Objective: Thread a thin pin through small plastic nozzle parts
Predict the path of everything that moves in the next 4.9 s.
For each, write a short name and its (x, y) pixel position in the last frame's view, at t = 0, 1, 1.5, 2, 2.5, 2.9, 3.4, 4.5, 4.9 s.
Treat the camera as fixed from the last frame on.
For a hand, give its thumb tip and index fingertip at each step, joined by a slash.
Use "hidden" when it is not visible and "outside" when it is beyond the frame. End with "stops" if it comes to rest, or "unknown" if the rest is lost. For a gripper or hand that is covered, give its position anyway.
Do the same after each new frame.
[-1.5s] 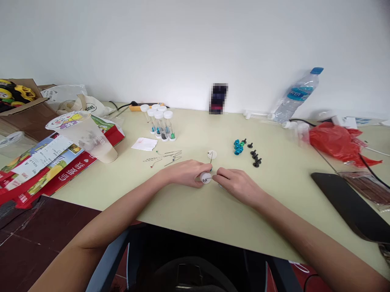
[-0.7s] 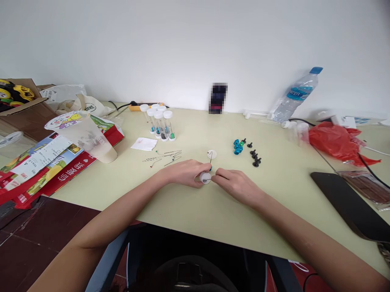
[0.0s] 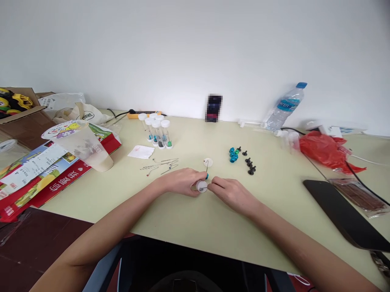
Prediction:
thin metal applicator tool: (206, 187) (205, 188) (205, 188) (205, 188) (206, 185) (206, 185) (205, 185) (209, 183) (218, 170)
left hand: (198, 191)/(198, 184) (199, 190)/(198, 184) (199, 190)/(198, 184) (200, 190)/(199, 183) (199, 188)/(198, 182) (199, 188)/(199, 182) (198, 189)/(197, 182) (202, 195)/(197, 187) (204, 177)/(201, 173)
right hand: (220, 187)/(212, 188) (219, 188)/(213, 189) (219, 187)/(212, 188) (218, 187)/(213, 189) (218, 186)/(214, 186) (218, 186)/(214, 187) (217, 186)/(212, 187) (212, 183)/(210, 186) (221, 172)/(220, 176)

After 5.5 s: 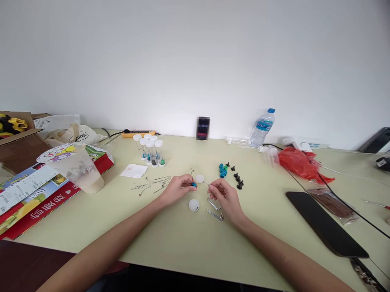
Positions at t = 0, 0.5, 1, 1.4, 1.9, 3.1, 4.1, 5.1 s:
thin metal applicator tool: (208, 184) (208, 187) (206, 188) (206, 188) (205, 189) (205, 192) (205, 191) (203, 187)
left hand: (198, 189)/(197, 187) (200, 189)/(203, 186) (197, 186)/(203, 179) (200, 191)/(199, 187) (201, 195)/(195, 189) (201, 191)/(204, 194) (199, 188)/(201, 194) (198, 185)/(199, 192)
right hand: (211, 187)/(211, 190) (214, 190)/(212, 190) (213, 192)/(210, 191) (212, 192)/(210, 191) (212, 193)/(210, 193) (209, 193)/(208, 197) (212, 189)/(209, 186) (209, 192)/(205, 190)

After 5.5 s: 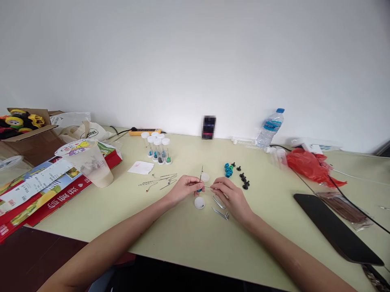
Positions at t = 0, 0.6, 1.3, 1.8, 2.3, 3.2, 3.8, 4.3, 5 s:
blue plastic nozzle with thin pin: (199, 188) (200, 190) (200, 184) (197, 187) (198, 185) (195, 181) (196, 181) hidden hidden
thin metal applicator tool: (209, 187) (209, 189) (210, 186) (209, 187) (209, 190) (219, 195) stops
left hand: (205, 185)/(205, 191) (205, 186)/(206, 193) (205, 186)/(204, 192) (204, 184)/(205, 190) (203, 189)/(203, 190) (199, 178)/(200, 182) (197, 181)/(201, 184) (197, 179)/(203, 184) (197, 177)/(202, 184)
right hand: (216, 190)/(212, 189) (216, 189)/(209, 191) (214, 187)/(209, 185) (214, 188)/(212, 193) (215, 192)/(214, 200) (218, 185)/(216, 182) (228, 142)/(215, 137) (218, 137)/(208, 132) (221, 137)/(211, 131)

